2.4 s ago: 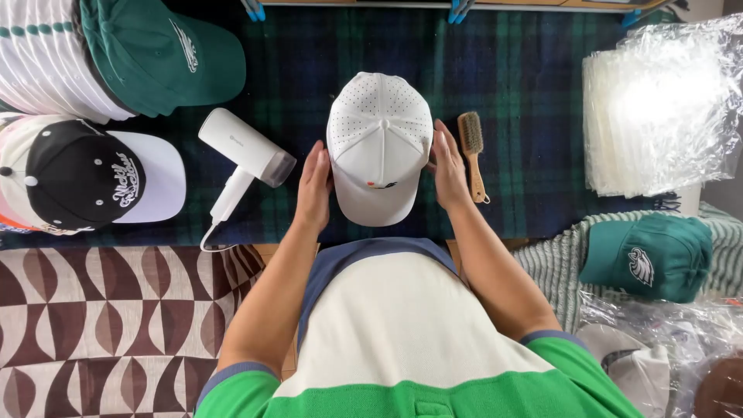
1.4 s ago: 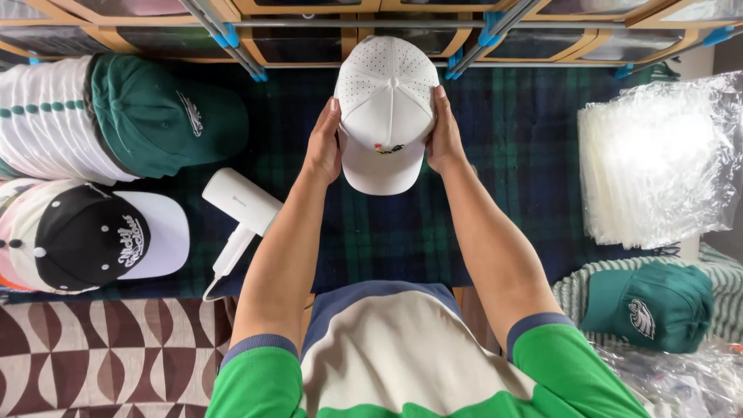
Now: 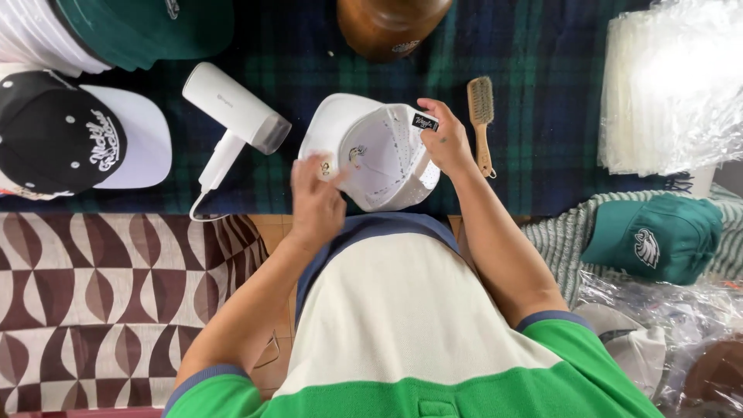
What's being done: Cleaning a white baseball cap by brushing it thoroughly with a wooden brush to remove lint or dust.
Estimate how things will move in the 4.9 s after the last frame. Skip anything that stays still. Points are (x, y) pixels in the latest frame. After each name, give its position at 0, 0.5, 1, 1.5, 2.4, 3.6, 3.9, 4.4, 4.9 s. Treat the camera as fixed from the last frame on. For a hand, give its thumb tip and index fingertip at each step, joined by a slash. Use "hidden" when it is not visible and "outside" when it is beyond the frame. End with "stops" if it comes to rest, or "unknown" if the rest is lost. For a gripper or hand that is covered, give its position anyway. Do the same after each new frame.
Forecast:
white baseball cap: (371, 153) (383, 138) (387, 107) (387, 134) (404, 137) (401, 141) (396, 140) (399, 145) (402, 144)
wooden brush: (482, 121) (480, 112) (403, 115) (406, 83) (366, 139) (384, 88) (410, 95) (417, 93) (387, 97)
left hand: (336, 185)/(348, 170) (339, 160)/(326, 150) (345, 142)/(340, 136) (359, 172)/(354, 166) (368, 177)/(359, 165) stops
right hand: (430, 138)/(420, 104) (469, 137)/(495, 117) (417, 141)/(419, 115) (414, 117)/(427, 99) (383, 156)/(396, 157) (403, 118)/(410, 126) (412, 127)/(431, 125) (418, 126)/(435, 130) (402, 128)/(416, 133)

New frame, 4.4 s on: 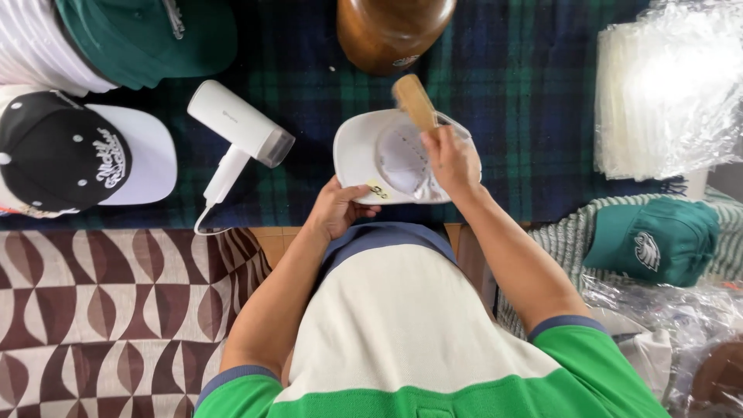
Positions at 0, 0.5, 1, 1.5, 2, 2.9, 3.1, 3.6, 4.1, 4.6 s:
white baseball cap: (401, 157) (403, 156) (409, 159) (405, 153) (409, 154) (414, 159) (410, 161) (397, 145) (397, 145) (413, 143)
wooden brush: (418, 107) (390, 112) (374, 125) (378, 140) (379, 152) (373, 132) (395, 105) (405, 108) (398, 123) (369, 138)
right hand: (420, 138)/(436, 141) (405, 140)/(418, 144) (396, 155)/(410, 157) (398, 171)/(412, 176) (397, 171)/(414, 171) (391, 157)/(405, 162) (406, 134)/(425, 135) (411, 136)/(428, 141) (412, 148)/(426, 152) (387, 160)/(402, 159)

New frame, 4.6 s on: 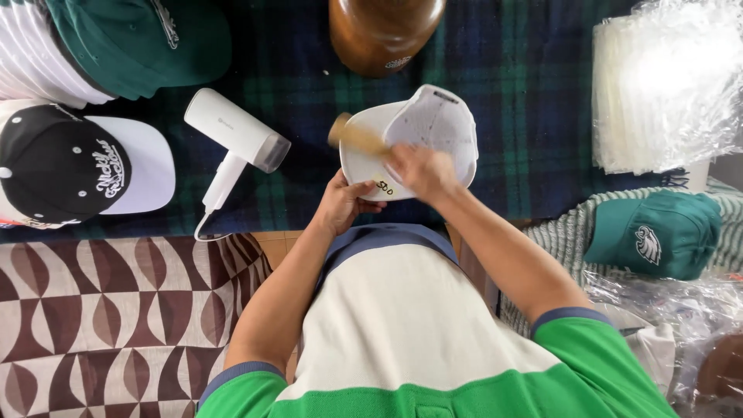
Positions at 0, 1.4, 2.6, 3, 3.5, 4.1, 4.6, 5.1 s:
white baseball cap: (409, 143) (351, 124) (352, 113) (349, 113) (354, 121) (369, 130) (382, 123) (384, 124)
wooden brush: (365, 139) (408, 131) (395, 169) (433, 135) (435, 133) (409, 134) (386, 140) (399, 134)
left hand: (373, 184)/(365, 171) (341, 154)/(342, 152) (355, 140)/(342, 139) (346, 141)/(334, 143) (351, 150)/(340, 147) (359, 160)/(351, 154) (368, 174)/(359, 163) (363, 174)/(349, 165)
right hand: (383, 161)/(398, 159) (416, 162)/(427, 166) (408, 186)/(418, 181) (438, 163)/(447, 161) (441, 162)/(451, 160) (417, 165)/(432, 163) (405, 165)/(406, 144) (414, 157)/(410, 150)

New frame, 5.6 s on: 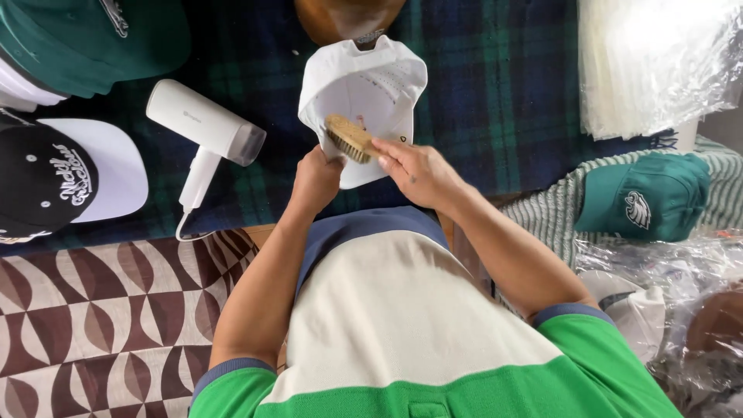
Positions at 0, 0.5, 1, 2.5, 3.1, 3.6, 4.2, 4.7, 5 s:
white baseball cap: (363, 107) (368, 111) (368, 116) (377, 117) (355, 107) (347, 105) (350, 103) (363, 115) (347, 111)
wooden brush: (353, 139) (359, 133) (415, 95) (403, 102) (396, 107) (376, 117) (384, 132) (388, 109) (401, 120)
left hand: (344, 159)/(330, 148) (346, 160)/(333, 150) (346, 162)/(332, 153) (349, 161)/(338, 151) (342, 153)/(331, 144) (337, 148)/(328, 140) (328, 146)/(323, 139) (333, 163)/(330, 158) (314, 146)/(311, 145)
right hand: (381, 158)/(371, 145) (383, 151)/(378, 142) (432, 123)/(430, 109) (418, 127)/(420, 128) (417, 137)/(415, 128) (396, 149)/(398, 131) (404, 159)/(408, 140) (404, 133)/(403, 125) (418, 140)/(419, 131)

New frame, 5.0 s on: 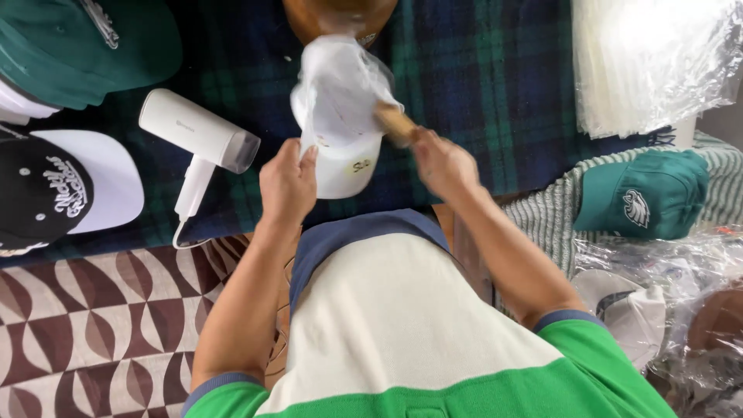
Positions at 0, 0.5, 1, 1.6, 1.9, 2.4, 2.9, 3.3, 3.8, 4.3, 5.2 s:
white baseball cap: (342, 117) (348, 131) (332, 114) (332, 93) (332, 90) (332, 85) (336, 88) (337, 90) (340, 92) (333, 90) (328, 89)
wooden brush: (397, 125) (340, 61) (375, 33) (340, 129) (353, 120) (381, 134) (339, 112) (338, 123) (381, 98) (353, 135) (356, 113)
left hand: (311, 153)/(308, 152) (347, 107)/(328, 118) (314, 137)/(309, 111) (279, 105)/(290, 92) (278, 100)/(296, 92) (275, 91)/(295, 84) (283, 98)/(297, 88) (284, 101)/(296, 88) (284, 107)/(298, 93) (285, 108)/(296, 99) (280, 102)/(288, 87)
right hand: (415, 144)/(416, 135) (376, 107)/(370, 74) (368, 72)/(377, 66) (357, 163)/(356, 139) (370, 161)/(370, 143) (397, 159)/(394, 144) (363, 151)/(356, 132) (359, 159)/(357, 140) (391, 140)/(393, 119) (379, 164)/(370, 149) (385, 153)/(380, 144)

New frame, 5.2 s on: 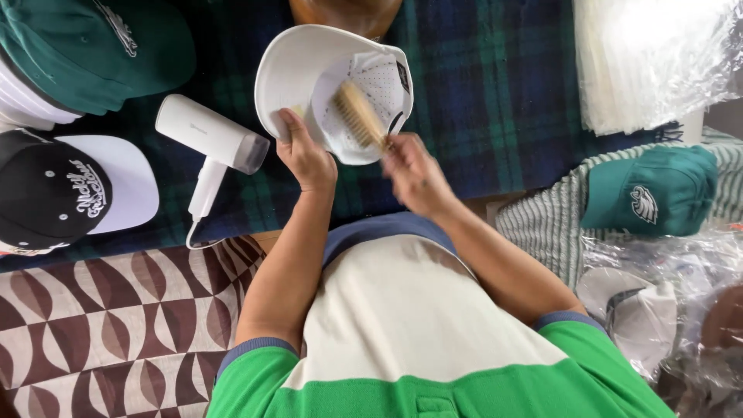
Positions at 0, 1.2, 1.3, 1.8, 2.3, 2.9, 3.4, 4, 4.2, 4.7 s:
white baseball cap: (334, 93) (341, 90) (342, 91) (344, 90) (348, 89) (352, 93) (360, 78) (358, 83) (367, 76) (356, 86)
wooden brush: (361, 116) (368, 99) (341, 127) (385, 100) (356, 138) (359, 107) (356, 147) (361, 140) (369, 121) (358, 130)
left hand: (288, 106)/(296, 92) (294, 107)/(300, 97) (299, 105)/(307, 95) (295, 103)/(303, 93) (308, 97)/(314, 88) (334, 39)/(333, 38) (348, 26)/(346, 18) (348, 31)/(343, 27) (348, 27)/(349, 17) (337, 38)/(336, 30)
right hand: (390, 154)/(385, 145) (383, 137)/(386, 120) (357, 162)/(362, 149) (398, 136)/(400, 124) (376, 166)/(380, 152) (387, 127)/(378, 108) (383, 159)/(372, 145) (394, 155)/(385, 149) (402, 146)/(386, 126) (389, 153)/(378, 135)

